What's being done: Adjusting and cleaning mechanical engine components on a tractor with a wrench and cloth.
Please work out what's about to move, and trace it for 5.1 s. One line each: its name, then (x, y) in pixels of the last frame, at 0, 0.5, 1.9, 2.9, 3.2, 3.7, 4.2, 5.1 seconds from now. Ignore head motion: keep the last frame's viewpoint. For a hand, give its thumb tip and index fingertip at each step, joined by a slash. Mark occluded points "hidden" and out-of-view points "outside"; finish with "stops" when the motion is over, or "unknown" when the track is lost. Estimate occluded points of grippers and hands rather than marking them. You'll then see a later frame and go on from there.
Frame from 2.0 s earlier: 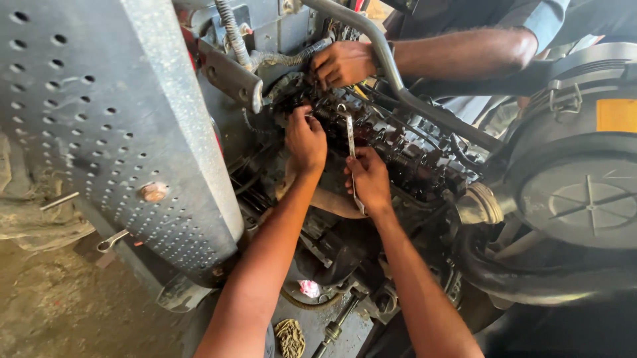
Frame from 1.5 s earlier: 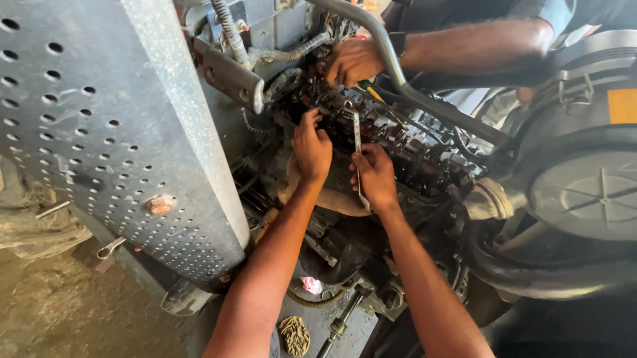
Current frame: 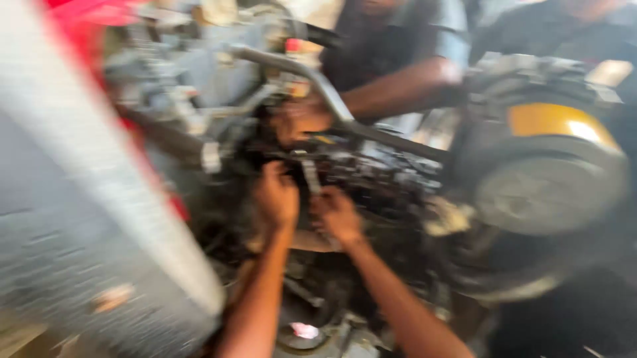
silver ring wrench: (316, 191) (324, 198) (307, 181) (297, 157) (299, 154) (298, 155) (302, 151) (314, 151)
left hand: (283, 175)/(280, 162) (294, 174)/(289, 165) (279, 158)/(283, 158) (280, 162)/(277, 156) (285, 153)/(292, 153) (290, 145)/(300, 154) (297, 143)/(305, 154) (307, 157)/(313, 160)
right hand: (317, 199)/(318, 196) (323, 196)/(322, 194) (303, 186)/(301, 156) (302, 167)/(287, 151) (304, 169)/(298, 153) (310, 168)/(314, 161) (315, 164)/(320, 165) (323, 163)/(306, 144)

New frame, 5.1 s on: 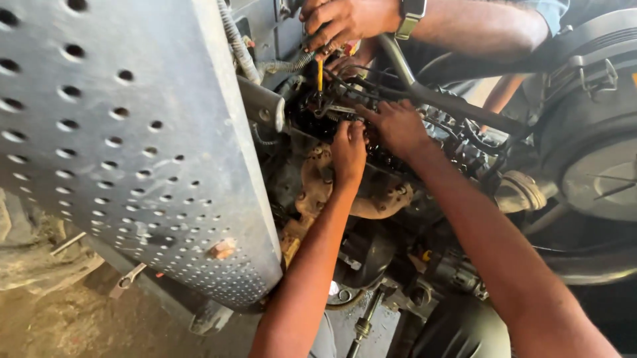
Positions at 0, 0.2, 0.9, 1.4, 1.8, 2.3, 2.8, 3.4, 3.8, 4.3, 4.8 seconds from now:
silver ring wrench: (366, 115) (366, 109) (370, 108) (358, 125) (352, 131) (377, 128) (382, 124) (380, 126) (377, 127) (379, 123) (380, 120)
left hand: (359, 121)/(362, 125) (364, 122)/(367, 128) (357, 127)/(358, 132) (349, 125)/(352, 129) (336, 125)/(340, 124) (350, 124)/(353, 124) (369, 129)/(364, 127) (369, 136)/(363, 126) (369, 136)/(366, 129) stops
right hand: (375, 128)/(358, 107) (379, 121)/(362, 101) (383, 114)/(366, 102) (359, 138)/(356, 129) (347, 149)/(342, 132) (388, 142)/(363, 115) (398, 136)/(367, 115) (390, 139)/(364, 116) (391, 139)/(363, 117) (394, 134)/(363, 115) (386, 137)/(362, 113)

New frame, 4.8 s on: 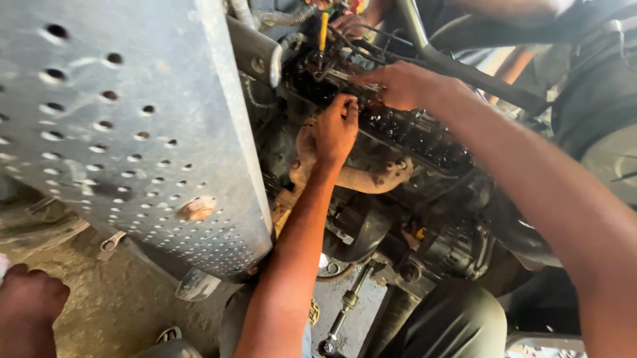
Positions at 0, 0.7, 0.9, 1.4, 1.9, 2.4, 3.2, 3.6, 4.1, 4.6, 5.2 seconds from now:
left hand: (355, 103)/(353, 98) (337, 95)/(339, 90) (331, 92)/(334, 89) (320, 93)/(326, 92) (313, 92)/(322, 91) (311, 91)/(319, 90) (348, 109)/(351, 108) (349, 110)/(354, 112) stops

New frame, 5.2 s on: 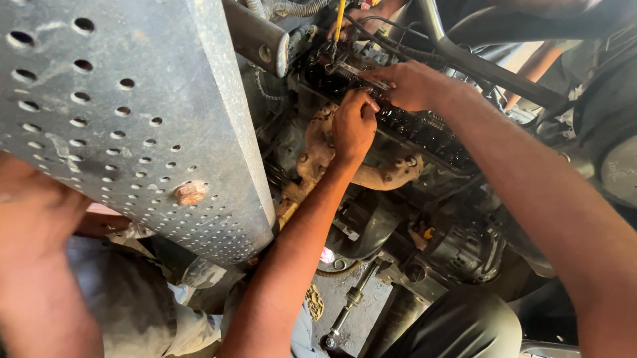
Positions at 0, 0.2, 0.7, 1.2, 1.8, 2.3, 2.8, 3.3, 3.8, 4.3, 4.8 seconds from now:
silver ring wrench: (374, 81) (375, 82) (374, 82) (374, 81) (376, 82) (375, 80) (377, 74) (376, 77) (357, 97) (380, 74) (385, 71)
left hand: (367, 105)/(372, 104) (367, 107)/(374, 106) (368, 107)/(373, 106) (368, 106)/(373, 107) (369, 107)/(374, 109) (369, 105)/(375, 106) (372, 102)/(377, 103) (372, 103)/(378, 106) (337, 93)/(341, 86) (337, 90)/(335, 75) (342, 91)/(340, 76)
right hand: (389, 98)/(359, 73) (396, 97)/(360, 73) (394, 96)/(360, 73) (392, 94)/(360, 73) (391, 97)/(360, 74) (391, 96)/(362, 71) (390, 93)/(367, 65) (393, 93)/(364, 67) (347, 100)/(353, 91) (386, 84)/(371, 62) (396, 96)/(367, 59)

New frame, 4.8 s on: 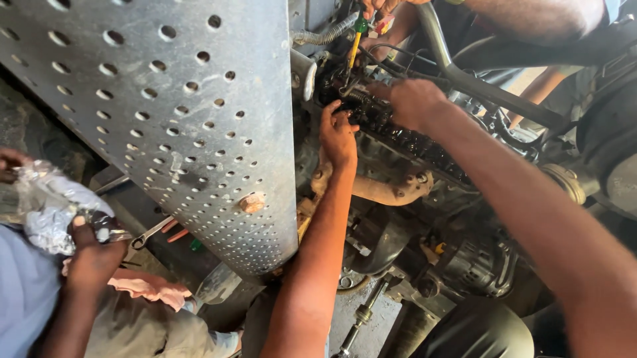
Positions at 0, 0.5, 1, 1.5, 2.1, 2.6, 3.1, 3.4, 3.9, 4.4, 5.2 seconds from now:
silver ring wrench: (382, 97) (380, 104) (382, 101) (381, 101) (381, 103) (371, 99) (374, 97) (379, 90) stops
left hand: (342, 115)/(340, 101) (342, 116)/(339, 103) (343, 116)/(340, 102) (344, 116)/(344, 102) (348, 112)/(348, 101) (362, 98)/(368, 101) (369, 101)/(374, 99) (369, 105)/(370, 96) (375, 109)/(365, 101) (378, 102)/(370, 96) (377, 100)/(368, 93)
right hand: (392, 119)/(364, 87) (387, 110)/(364, 87) (394, 107)/(370, 85) (390, 105)/(361, 87) (388, 114)/(403, 110) (385, 124)/(374, 95) (395, 113)/(375, 88) (409, 103)/(374, 83) (384, 90)/(404, 97) (383, 91)/(405, 101) (383, 99)/(394, 104)

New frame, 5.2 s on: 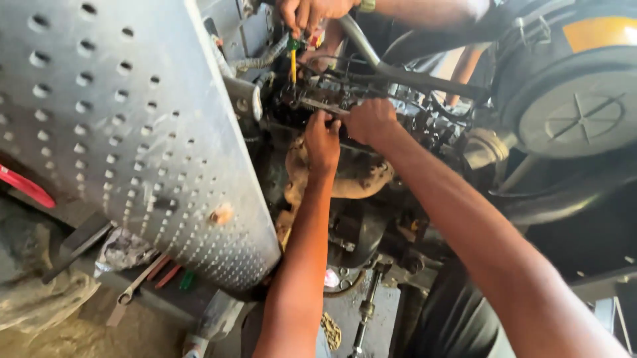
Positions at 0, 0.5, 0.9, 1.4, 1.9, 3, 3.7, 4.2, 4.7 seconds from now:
silver ring wrench: (336, 110) (332, 113) (329, 112) (328, 106) (332, 105) (341, 113) (342, 116) (331, 124) (347, 114)
left hand: (340, 122)/(330, 117) (340, 125)/(330, 119) (338, 129)/(329, 124) (339, 129)/(330, 124) (340, 129)/(331, 122) (342, 124)/(336, 120) (345, 125)/(339, 123) (333, 135)/(328, 130) (328, 132)/(325, 128)
right hand: (344, 120)/(356, 122) (339, 115)/(327, 102) (333, 110)/(320, 100) (338, 108)/(315, 98) (348, 112)/(318, 100) (346, 118)/(368, 125) (352, 126)/(359, 127) (332, 139)/(342, 126) (347, 116)/(343, 105)

